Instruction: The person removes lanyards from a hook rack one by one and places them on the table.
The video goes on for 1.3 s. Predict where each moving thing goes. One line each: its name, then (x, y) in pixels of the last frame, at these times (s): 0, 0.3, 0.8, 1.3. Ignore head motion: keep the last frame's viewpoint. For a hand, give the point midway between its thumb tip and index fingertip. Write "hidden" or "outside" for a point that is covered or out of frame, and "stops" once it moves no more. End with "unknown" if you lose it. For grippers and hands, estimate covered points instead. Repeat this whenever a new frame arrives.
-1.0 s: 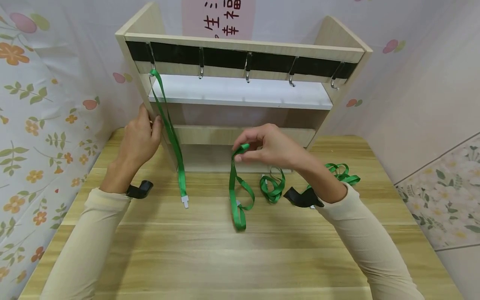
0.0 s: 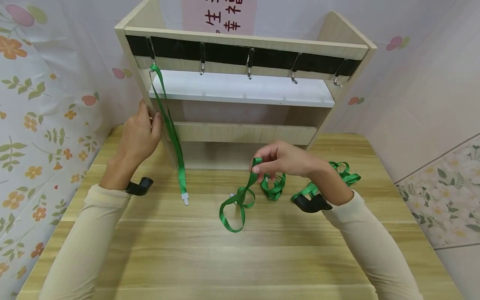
green lanyard with white clip: (240, 198) (250, 168) (249, 117) hidden
right hand: (257, 172) (266, 133) (270, 59) unknown

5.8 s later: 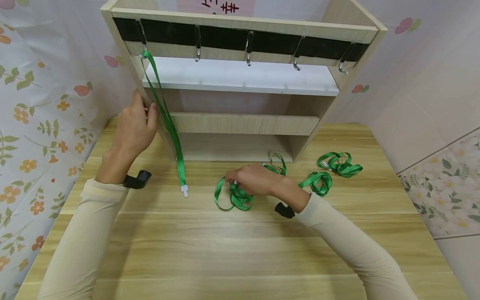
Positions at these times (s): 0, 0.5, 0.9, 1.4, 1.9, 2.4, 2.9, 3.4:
green lanyard with white clip: (169, 122) (169, 122) (169, 122) (169, 122) (166, 130) (162, 130) (157, 123) (147, 92)
right hand: (236, 184) (234, 169) (207, 137) (160, 103) (139, 78) (136, 76) (130, 64) (111, 26)

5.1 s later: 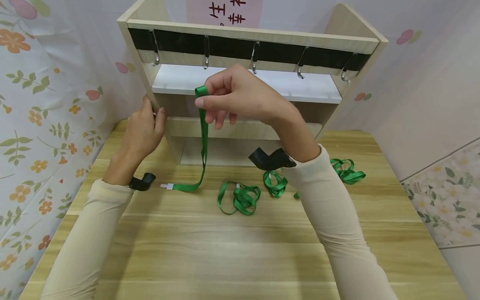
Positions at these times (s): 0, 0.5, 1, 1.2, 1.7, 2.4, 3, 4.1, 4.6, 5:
green lanyard with white clip: (204, 146) (207, 138) (202, 146) (200, 152) (201, 155) (166, 144) (197, 162) (180, 200) (185, 205) (183, 204)
right hand: (203, 109) (208, 95) (188, 108) (183, 117) (177, 127) (170, 105) (189, 114) (191, 194) (199, 183) (188, 180)

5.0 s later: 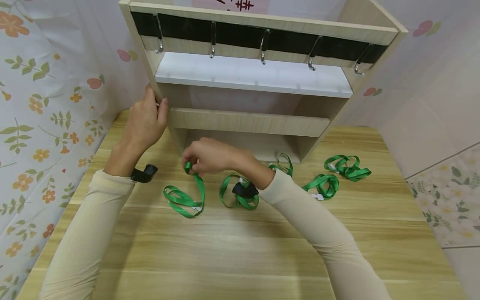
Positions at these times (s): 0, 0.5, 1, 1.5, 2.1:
green lanyard with white clip: (186, 197) (181, 200) (178, 201) (176, 200) (180, 201)
right hand: (191, 173) (178, 190) (184, 202) (193, 212) (198, 198)

